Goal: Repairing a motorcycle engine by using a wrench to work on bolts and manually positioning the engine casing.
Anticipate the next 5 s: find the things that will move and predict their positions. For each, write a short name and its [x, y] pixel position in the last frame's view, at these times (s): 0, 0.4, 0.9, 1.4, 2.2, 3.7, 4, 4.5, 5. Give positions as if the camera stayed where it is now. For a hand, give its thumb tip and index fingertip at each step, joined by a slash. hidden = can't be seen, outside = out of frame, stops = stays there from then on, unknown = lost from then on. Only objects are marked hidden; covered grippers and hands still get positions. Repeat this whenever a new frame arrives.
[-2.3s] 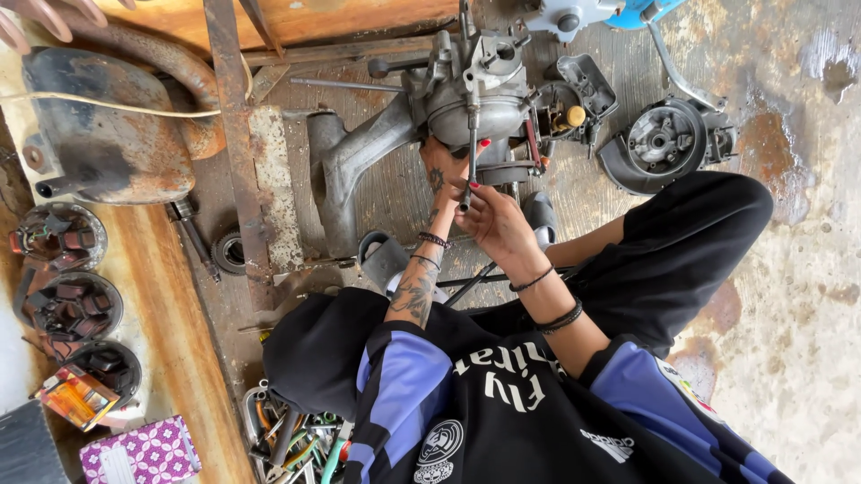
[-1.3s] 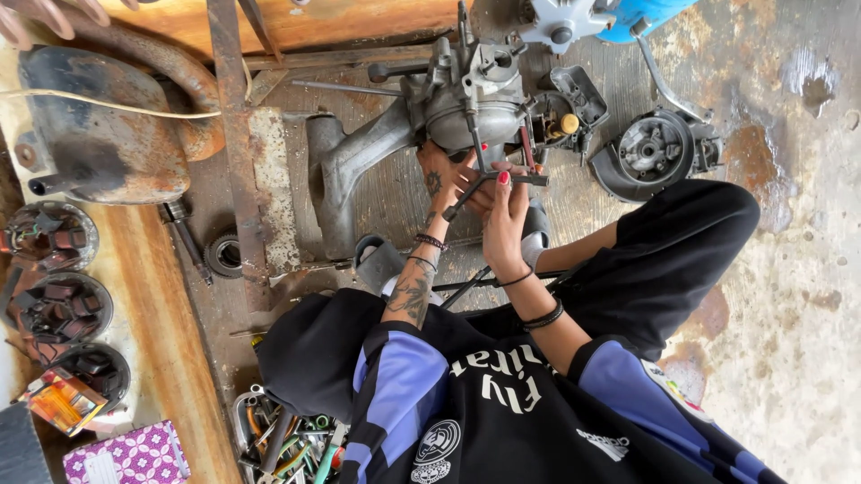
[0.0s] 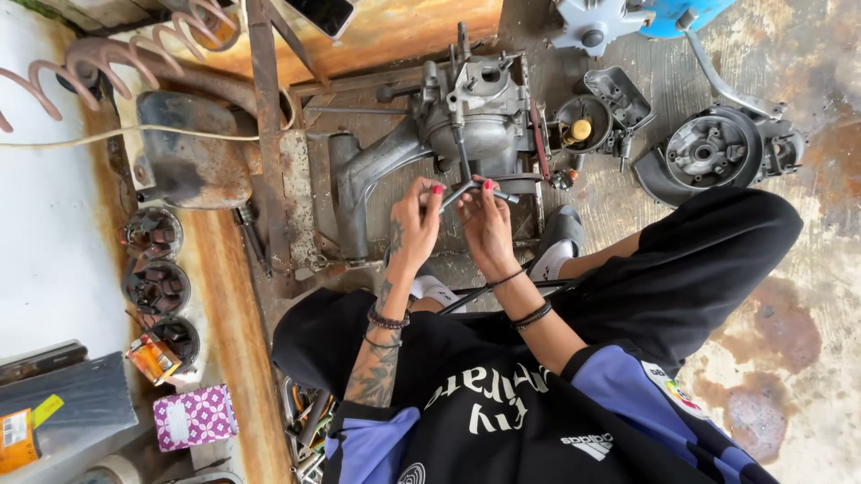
left hand: [446, 189]/[448, 189] [447, 181]/[435, 181] [440, 181]/[437, 177] [460, 200]/[453, 227] [462, 194]/[459, 169] [545, 170]/[537, 177] [483, 202]/[456, 153] [471, 188]/[469, 187] [461, 186]/[455, 194]
right hand: [488, 187]/[476, 179] [473, 194]/[478, 175] [462, 177]/[462, 154] [469, 216]/[477, 154] [472, 176]/[466, 188] [475, 189]/[469, 217] [454, 194]/[455, 217] [501, 181]/[498, 169] [475, 189]/[463, 186]

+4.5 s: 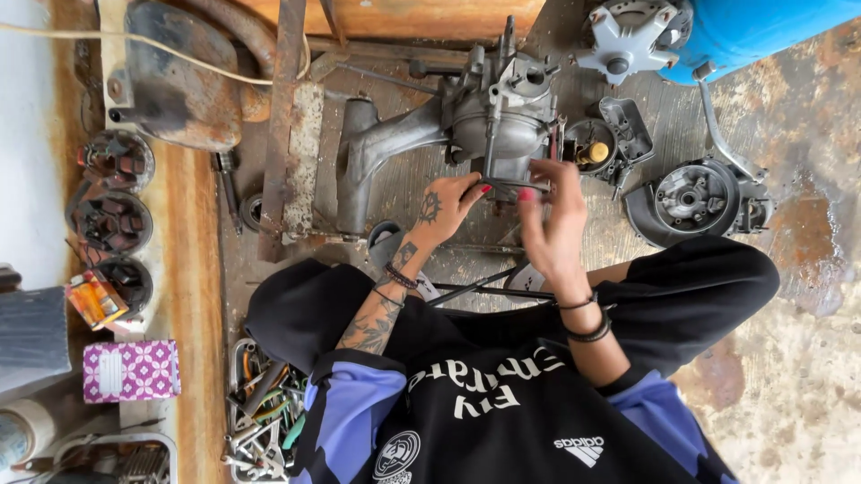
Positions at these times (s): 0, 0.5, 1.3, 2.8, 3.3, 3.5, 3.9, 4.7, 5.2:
Y-shaped socket wrench: [487, 180] [481, 182] [488, 177] [489, 187] [485, 160] [481, 171] [486, 174] [511, 218] [563, 138]
left hand: [487, 186]/[484, 186] [479, 183]/[470, 190] [502, 178]/[484, 167] [472, 199]/[474, 209] [469, 185]/[467, 185] [460, 174]/[467, 181] [436, 150]/[445, 159] [489, 229]/[473, 239] [449, 119]/[486, 156]
right hand: [529, 187]/[528, 174] [498, 189]/[485, 184] [498, 196]/[502, 170] [474, 208]/[488, 194] [490, 178]/[490, 148] [478, 160]/[490, 156] [498, 153]/[487, 164] [524, 197]/[512, 188] [548, 119]/[555, 124]

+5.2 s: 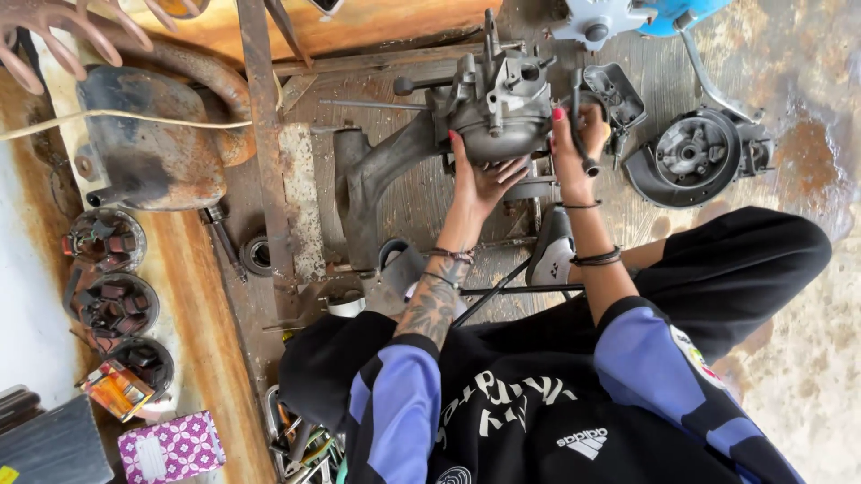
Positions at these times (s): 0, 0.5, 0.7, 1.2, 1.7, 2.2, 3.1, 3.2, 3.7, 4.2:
Y-shaped socket wrench: [576, 124] [568, 128] [574, 128] [573, 171] [509, 181] [577, 173] [569, 146] [570, 151] [565, 153] [572, 153]
left hand: [454, 129]/[494, 155] [452, 139]/[492, 157] [452, 162]/[485, 161] [469, 155]/[478, 157] [472, 150]/[483, 152] [472, 151]/[480, 149] [445, 140]/[469, 143] [443, 134]/[472, 140] [460, 119]/[485, 125] [456, 120]/[486, 125]
right hand: [557, 107]/[564, 110] [562, 116]/[569, 119] [562, 115]/[569, 116] [569, 160]/[568, 151] [509, 168]/[509, 162] [571, 146]/[566, 154] [563, 135]/[556, 139] [568, 138]/[563, 141] [568, 140]/[562, 142] [574, 135]/[568, 135]

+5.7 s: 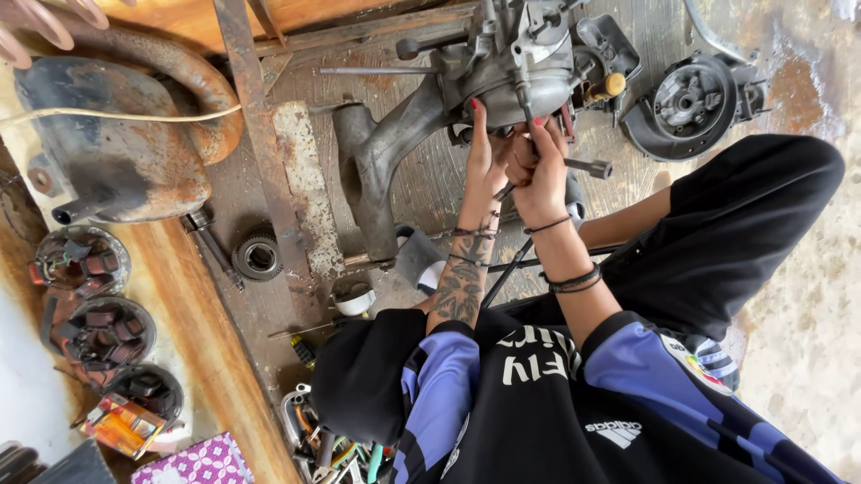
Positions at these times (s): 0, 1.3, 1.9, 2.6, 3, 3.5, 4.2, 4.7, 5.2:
Y-shaped socket wrench: [538, 151] [529, 155] [526, 153] [543, 151] [536, 151] [528, 149] [561, 188] [564, 109] [562, 104]
left hand: [468, 108]/[505, 112] [474, 105]/[502, 101] [471, 102]/[505, 98] [472, 106]/[511, 99] [474, 108]/[505, 98] [472, 108]/[503, 95] [469, 103]/[505, 98] [468, 101]/[501, 103] [463, 137]/[500, 125]
right hand: [535, 119]/[524, 126] [528, 138]/[536, 129] [522, 127]/[530, 122] [539, 125]/[541, 140] [532, 129]/[538, 124] [524, 118]/[530, 118] [558, 148]/[533, 175] [530, 106]/[533, 62] [534, 108]/[526, 81]

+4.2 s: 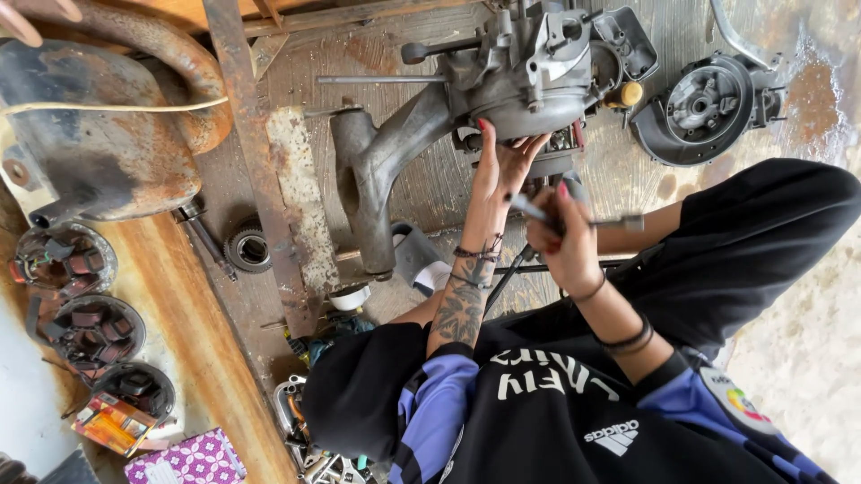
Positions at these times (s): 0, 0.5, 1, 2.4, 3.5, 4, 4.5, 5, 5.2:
Y-shaped socket wrench: [568, 225] [578, 144] [576, 135] [529, 163] [539, 161] [541, 212] [634, 115] [684, 63] [637, 70]
left hand: [477, 118]/[515, 109] [476, 117]/[510, 114] [469, 149]/[507, 136] [478, 128]/[517, 121] [467, 129]/[508, 121] [454, 123]/[511, 136] [467, 114]/[475, 131] [530, 89]/[516, 104] [533, 86]/[513, 107]
right hand: [569, 182]/[540, 207] [541, 136]/[548, 89] [546, 137]/[539, 106] [528, 144]/[536, 134] [542, 145]/[523, 140] [536, 204]/[526, 197] outside [682, 51]/[675, 62] [636, 59]/[639, 61]

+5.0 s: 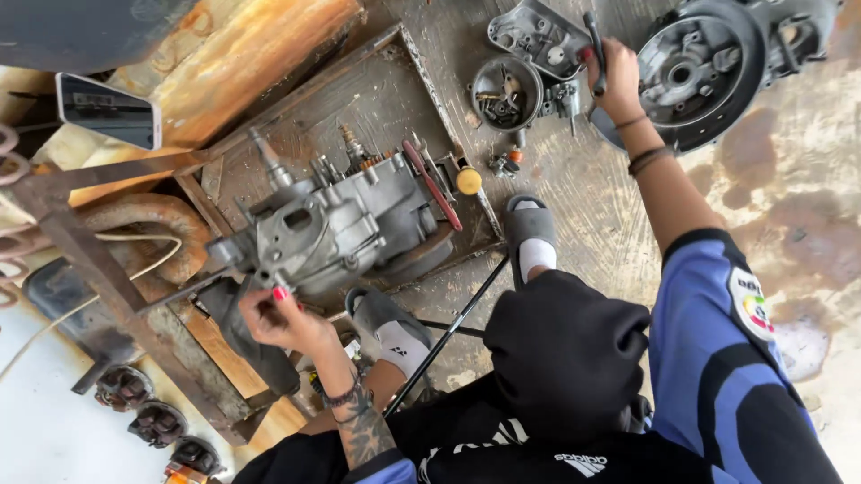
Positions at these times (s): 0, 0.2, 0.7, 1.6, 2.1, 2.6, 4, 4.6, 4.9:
Y-shaped socket wrench: [599, 60] [568, 62] [548, 64] [565, 57] [613, 219] [489, 418] [456, 306] [459, 293] [461, 291]
small metal bolt: hidden hidden hidden hidden hidden [406, 343] [384, 246] [387, 224] [390, 220]
left hand: [276, 285]/[277, 293] [284, 276]/[284, 289] [281, 282]/[275, 289] [285, 278]/[285, 287] [441, 267]/[452, 235] [431, 310]/[426, 288] [397, 253]/[386, 245] [397, 236]/[394, 230] [403, 235]/[398, 222]
right hand: [590, 48]/[589, 60] [562, 50]/[568, 49] [558, 59]/[560, 61] [562, 49]/[567, 48] [562, 203]/[550, 183] [444, 404]/[413, 390] [434, 302]/[417, 294] [440, 290]/[422, 281] [441, 287]/[425, 277]

